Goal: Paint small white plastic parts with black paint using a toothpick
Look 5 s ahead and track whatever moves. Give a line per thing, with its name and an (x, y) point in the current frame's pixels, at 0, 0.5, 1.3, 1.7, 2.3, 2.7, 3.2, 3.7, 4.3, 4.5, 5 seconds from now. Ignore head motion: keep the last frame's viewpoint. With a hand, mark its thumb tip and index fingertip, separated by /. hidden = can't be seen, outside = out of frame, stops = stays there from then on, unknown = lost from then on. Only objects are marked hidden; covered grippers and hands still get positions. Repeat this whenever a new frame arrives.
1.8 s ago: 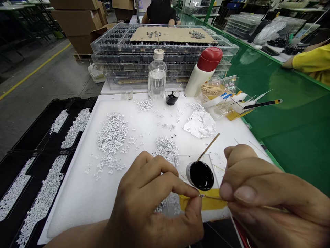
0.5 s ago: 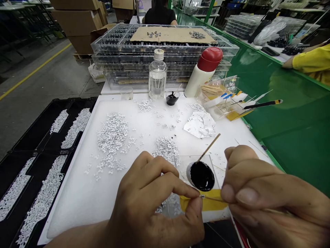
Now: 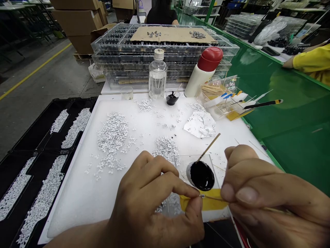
wooden toothpick: (245, 205) (258, 193) (255, 197) (239, 181) (249, 206) (244, 205) (244, 205) (244, 205) (246, 186) (238, 181) (238, 181)
right hand: (223, 204)/(228, 201) (229, 189)/(242, 182) (230, 191)/(241, 184) (212, 179)/(216, 177) (227, 204)/(230, 200) (223, 208)/(224, 201) (221, 206)/(230, 199) (220, 204)/(228, 198) (225, 182)/(227, 177) (213, 178)/(221, 175) (208, 183)/(223, 176)

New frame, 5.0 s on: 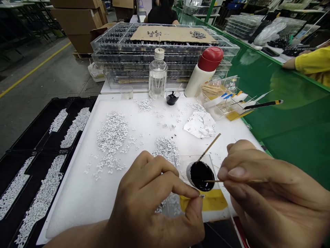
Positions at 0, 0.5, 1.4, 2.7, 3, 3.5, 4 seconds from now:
wooden toothpick: (240, 182) (246, 205) (246, 205) (247, 206) (249, 207) (247, 206) (250, 208)
right hand: (209, 183)/(225, 177) (219, 202)/(231, 196) (226, 201)/(229, 200) (222, 204)/(228, 200) (233, 200)/(241, 206) (221, 203)/(229, 203) (232, 199)/(238, 205)

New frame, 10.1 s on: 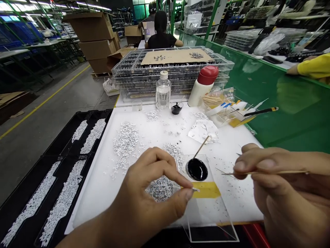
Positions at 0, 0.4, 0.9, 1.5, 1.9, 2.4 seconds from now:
wooden toothpick: (266, 171) (240, 179) (227, 177) (223, 174) (238, 191) (236, 191)
small white plastic part: (195, 189) (191, 182) (198, 182) stops
left hand: (181, 179)/(185, 186) (174, 176)/(179, 186) (180, 174)/(188, 182) (182, 176)/(187, 183) stops

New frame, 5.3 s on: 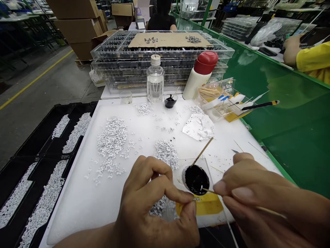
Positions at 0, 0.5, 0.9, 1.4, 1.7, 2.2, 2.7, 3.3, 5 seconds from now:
wooden toothpick: (242, 203) (247, 214) (246, 216) (245, 219) (245, 218) (243, 218) (242, 215) stops
right hand: (212, 199)/(224, 197) (216, 210)/(233, 204) unknown

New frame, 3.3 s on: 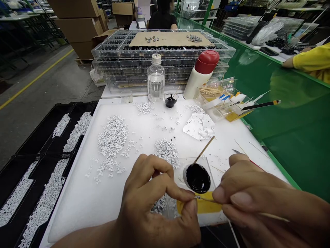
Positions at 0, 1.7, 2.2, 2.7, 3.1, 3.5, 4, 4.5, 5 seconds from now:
wooden toothpick: (243, 209) (245, 210) (245, 202) (246, 195) (236, 190) (240, 200) (246, 215) (245, 212) (244, 211)

